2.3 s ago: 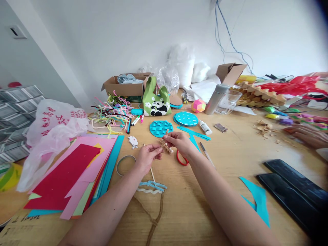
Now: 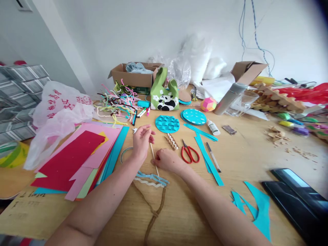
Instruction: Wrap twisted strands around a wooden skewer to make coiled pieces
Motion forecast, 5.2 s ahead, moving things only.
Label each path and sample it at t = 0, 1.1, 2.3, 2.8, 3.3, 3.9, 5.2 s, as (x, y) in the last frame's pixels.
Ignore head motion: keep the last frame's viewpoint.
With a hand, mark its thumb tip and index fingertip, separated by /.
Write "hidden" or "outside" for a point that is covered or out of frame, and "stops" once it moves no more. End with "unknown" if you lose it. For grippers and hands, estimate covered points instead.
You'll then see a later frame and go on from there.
wooden skewer: (154, 159) (161, 146) (154, 129) (155, 125) (155, 128) (151, 126) (132, 121)
light blue pipe cleaner: (158, 178) (158, 178) (158, 178) (148, 173) (145, 160) (154, 143) (155, 134)
light blue pipe cleaner: (150, 177) (150, 177) (150, 177) (150, 177) (153, 168) (152, 163) (152, 163)
left hand: (153, 129)/(151, 127) (156, 133)/(156, 131) (154, 129)/(159, 126) (155, 127)/(157, 129) (156, 129)/(158, 133) (154, 127)/(154, 132) (145, 122)/(140, 125)
right hand: (154, 161)/(158, 162) (163, 147)/(162, 151) (158, 160)/(159, 159) (158, 171)/(156, 173) (157, 161)/(153, 162) (162, 147)/(157, 146) (165, 145)/(167, 151)

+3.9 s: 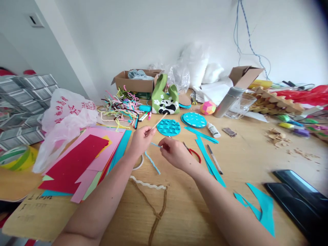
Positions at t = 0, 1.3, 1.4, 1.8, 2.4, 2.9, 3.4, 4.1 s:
wooden skewer: (154, 128) (136, 126) (136, 125) (155, 138) (159, 144) (163, 145) (162, 145) (168, 137)
light blue pipe cleaner: (156, 145) (158, 135) (159, 135) (177, 146) (188, 143) (192, 147) (191, 147) (194, 153)
left hand: (156, 130)/(156, 134) (147, 125)/(143, 129) (147, 125)/(142, 128) (164, 137)/(160, 144) (169, 137)/(171, 137) (171, 140)/(171, 131) (171, 140)/(172, 130) (163, 140)/(175, 131)
right hand: (164, 149)/(159, 148) (167, 147)/(169, 152) (167, 146)/(168, 152) (173, 135)/(171, 143) (175, 136)/(176, 137) (175, 134)/(175, 136) (175, 134)/(173, 136) (174, 133)/(175, 138)

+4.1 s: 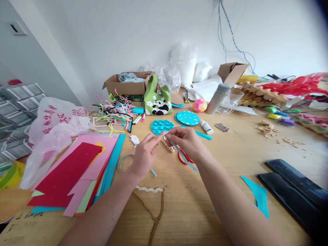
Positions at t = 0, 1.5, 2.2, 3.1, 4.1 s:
wooden skewer: (160, 138) (158, 140) (152, 147) (155, 142) (152, 147)
light blue pipe cleaner: (182, 154) (166, 140) (164, 138) (171, 151) (161, 137)
left hand: (156, 142)/(166, 132) (157, 141)/(164, 134) (159, 139)/(160, 138) (159, 140)/(160, 135) (157, 138)/(159, 138)

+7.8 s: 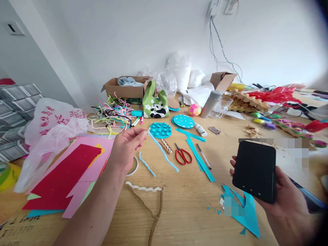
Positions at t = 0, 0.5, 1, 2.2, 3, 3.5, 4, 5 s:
wooden skewer: (141, 138) (143, 139) (143, 138) (143, 141) (145, 141) (151, 141) (150, 141) (148, 141)
light blue pipe cleaner: (163, 152) (165, 152) (164, 152) (165, 153) (165, 155) (168, 162) (168, 152) (165, 156)
black smartphone: (255, 171) (257, 173) (279, 186) (286, 203) (275, 194) (256, 180) stops
left hand: (148, 133)/(147, 132) (150, 134)/(148, 133) (149, 134)/(148, 133) (151, 135)/(149, 133) (153, 135)/(152, 135) (157, 137)/(157, 139) (155, 137)/(156, 137) (153, 135)/(154, 135)
right hand: (272, 164)/(248, 154) (275, 166)/(250, 158) (287, 178)/(266, 172) (268, 196)/(279, 181) unknown

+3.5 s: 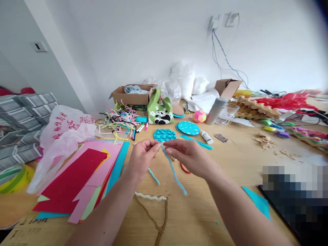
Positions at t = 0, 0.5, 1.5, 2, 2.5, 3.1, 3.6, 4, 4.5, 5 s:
wooden skewer: (156, 148) (156, 147) (153, 147) (150, 146) (155, 163) (179, 145) (181, 143) (181, 142) (179, 148) (161, 142)
light blue pipe cleaner: (173, 169) (173, 159) (170, 164) (157, 154) (162, 146) (168, 128) (162, 147) (164, 137) (162, 129) (160, 129)
left hand: (162, 144)/(162, 146) (161, 143)/(161, 144) (158, 142)/(159, 142) (154, 138)/(153, 140) (154, 139)/(152, 140) (158, 143)/(157, 145) (160, 149)/(156, 148) (161, 148)/(157, 148) (157, 145)/(156, 143) (158, 143)/(157, 142)
right hand: (167, 150)/(164, 150) (159, 145)/(162, 150) (159, 145)/(158, 153) (159, 140)/(156, 147) (151, 147)/(150, 144) (166, 144)/(158, 145) (164, 147)/(158, 151) (161, 146)/(158, 149) (161, 143)/(159, 144) (160, 142)/(158, 143)

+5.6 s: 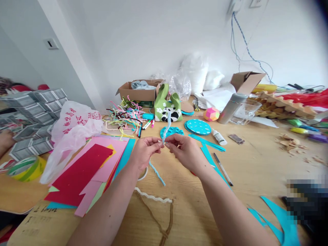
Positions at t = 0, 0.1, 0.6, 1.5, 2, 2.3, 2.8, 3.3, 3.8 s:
wooden skewer: (167, 144) (167, 144) (161, 141) (192, 144) (193, 149) (191, 146) (189, 134) (179, 122) (188, 136)
light blue pipe cleaner: (168, 127) (167, 131) (167, 136) (171, 140) (175, 134) (177, 139) (175, 149) (167, 144) (178, 158)
left hand: (165, 144)/(163, 143) (165, 144)/(164, 143) (164, 142)/(162, 144) (164, 145)/(161, 143) (164, 145)/(165, 145) (165, 144)/(166, 146) (160, 137)/(159, 141) (151, 132)/(150, 135) (162, 143)/(164, 142)
right hand: (168, 144)/(164, 144) (167, 144)/(164, 143) (166, 142)/(166, 148) (172, 145)/(168, 150) (168, 144)/(165, 142) (170, 140)/(166, 142) (169, 144)/(158, 142) (168, 138)/(162, 136) (166, 144)/(165, 147)

